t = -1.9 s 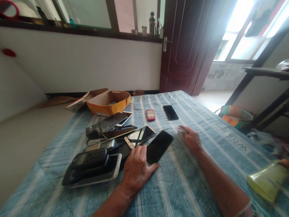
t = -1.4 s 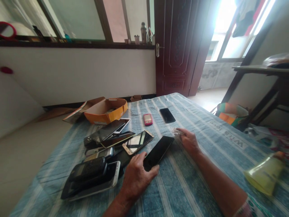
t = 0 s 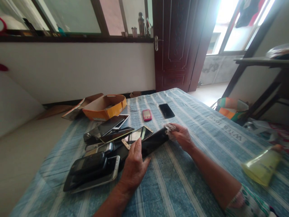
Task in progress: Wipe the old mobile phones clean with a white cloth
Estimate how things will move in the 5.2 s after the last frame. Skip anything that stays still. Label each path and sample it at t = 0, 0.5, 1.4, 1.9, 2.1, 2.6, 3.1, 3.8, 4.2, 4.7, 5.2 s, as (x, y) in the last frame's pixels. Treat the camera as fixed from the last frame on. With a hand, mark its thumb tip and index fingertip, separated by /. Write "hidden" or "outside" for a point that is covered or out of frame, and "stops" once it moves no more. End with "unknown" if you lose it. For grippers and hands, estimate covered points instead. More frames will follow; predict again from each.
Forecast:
black smartphone: (154, 143) (157, 146) (155, 151) (155, 152) (155, 152) (156, 151) (159, 147) (157, 150) (158, 148) stops
white cloth: (170, 130) (169, 132) (161, 138) (161, 139) (161, 138) (154, 145) (150, 155) (162, 148) (150, 158) (150, 156) (149, 152)
left hand: (146, 155)/(142, 137) (151, 158)/(146, 142) (154, 162)/(151, 152) (152, 167)/(158, 159) (150, 167)/(152, 155) (149, 165)/(145, 149) (148, 165)/(144, 149) (151, 166)/(146, 149) (149, 167)/(146, 149) (146, 168)/(145, 149) (148, 170)/(147, 149)
right hand: (170, 130)/(166, 125) (170, 132)/(166, 128) (169, 140)/(159, 136) (169, 141)/(160, 137) (170, 141)/(160, 137) (160, 147)/(152, 146) (156, 162)/(145, 159) (172, 155)/(160, 148) (158, 166)/(148, 160) (151, 167)/(142, 160) (148, 165)/(141, 158)

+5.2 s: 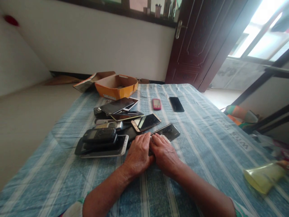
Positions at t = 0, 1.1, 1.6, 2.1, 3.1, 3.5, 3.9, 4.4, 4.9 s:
white cloth: (154, 138) (154, 140) (154, 145) (154, 146) (156, 156) (161, 146) (165, 139) (169, 132) (163, 139)
left hand: (151, 153)/(152, 134) (154, 157)/(152, 135) (153, 155)/(151, 134) (153, 155)/(151, 135) (152, 156)/(151, 135) (153, 157)/(152, 135) (153, 157)/(152, 135) (155, 159)/(153, 135) (155, 159)/(153, 135)
right hand: (152, 149)/(146, 142) (155, 152)/(149, 145) (154, 155)/(151, 152) (157, 158)/(153, 153) (157, 158)/(151, 155) (152, 149)/(148, 149) (153, 146)/(148, 138) (172, 134)/(169, 128) (168, 146)/(161, 137)

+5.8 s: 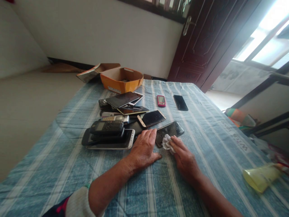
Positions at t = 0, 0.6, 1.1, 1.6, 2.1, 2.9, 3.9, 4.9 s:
white cloth: (168, 143) (161, 138) (160, 145) (159, 145) (160, 147) (156, 145) (156, 138) (157, 136)
left hand: (159, 155)/(158, 131) (158, 154)/(157, 131) (156, 151)/(156, 131) stops
right hand: (175, 151)/(167, 143) (169, 144)/(162, 136) (167, 159)/(158, 149) (165, 156)/(157, 148) (166, 155)/(158, 148) (160, 146)/(151, 138) (159, 137)/(153, 132) (160, 134)/(155, 130)

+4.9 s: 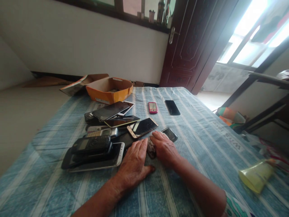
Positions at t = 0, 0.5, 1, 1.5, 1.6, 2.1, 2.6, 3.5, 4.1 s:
black smartphone: (164, 139) (160, 144) (161, 140) (160, 141) (160, 143) (158, 144) (159, 150) (169, 160) (170, 160)
white cloth: (151, 146) (165, 133) (150, 144) (150, 144) (154, 140) (165, 132) (164, 135) (159, 141) (155, 142)
left hand: (150, 166)/(150, 141) (150, 166)/(147, 138) (149, 168)/(153, 156) (152, 167)/(153, 157) (152, 167)/(153, 155) (151, 163)/(152, 147) (157, 164)/(153, 153) (168, 174)/(168, 160) (169, 171)/(169, 160)
right hand: (154, 144)/(148, 140) (169, 134)/(164, 134) (153, 142)/(152, 145) (154, 141)/(152, 145) (159, 138)/(156, 142) (169, 132)/(166, 133) (169, 135)/(166, 136) (163, 138)/(160, 141) (160, 139)/(157, 142)

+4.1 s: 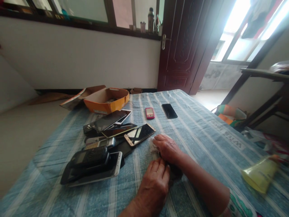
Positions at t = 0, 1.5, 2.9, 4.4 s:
black smartphone: (170, 166) (169, 156) (166, 154) (167, 153)
left hand: (169, 177)/(169, 166) (184, 170)/(180, 165) (161, 160)/(156, 153) (160, 160)/(155, 152)
right hand: (159, 144)/(157, 148) (160, 141)/(154, 141) (154, 142)/(147, 141) (163, 151)/(161, 154)

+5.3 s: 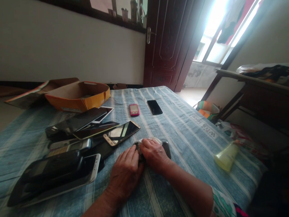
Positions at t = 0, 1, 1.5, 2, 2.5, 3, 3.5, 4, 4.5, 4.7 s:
white cloth: (151, 142) (149, 144) (158, 145) (147, 149) (142, 149) (142, 148) (142, 146) (144, 146) (144, 145) (139, 146)
right hand: (142, 149)/(142, 151) (151, 149)/(149, 150) (161, 149)/(155, 148) (153, 150)/(145, 150) (146, 150)/(142, 154) (145, 149)/(141, 154) (147, 147)/(142, 152) (150, 147)/(144, 150) (149, 146)/(144, 151) (143, 146)/(139, 151)

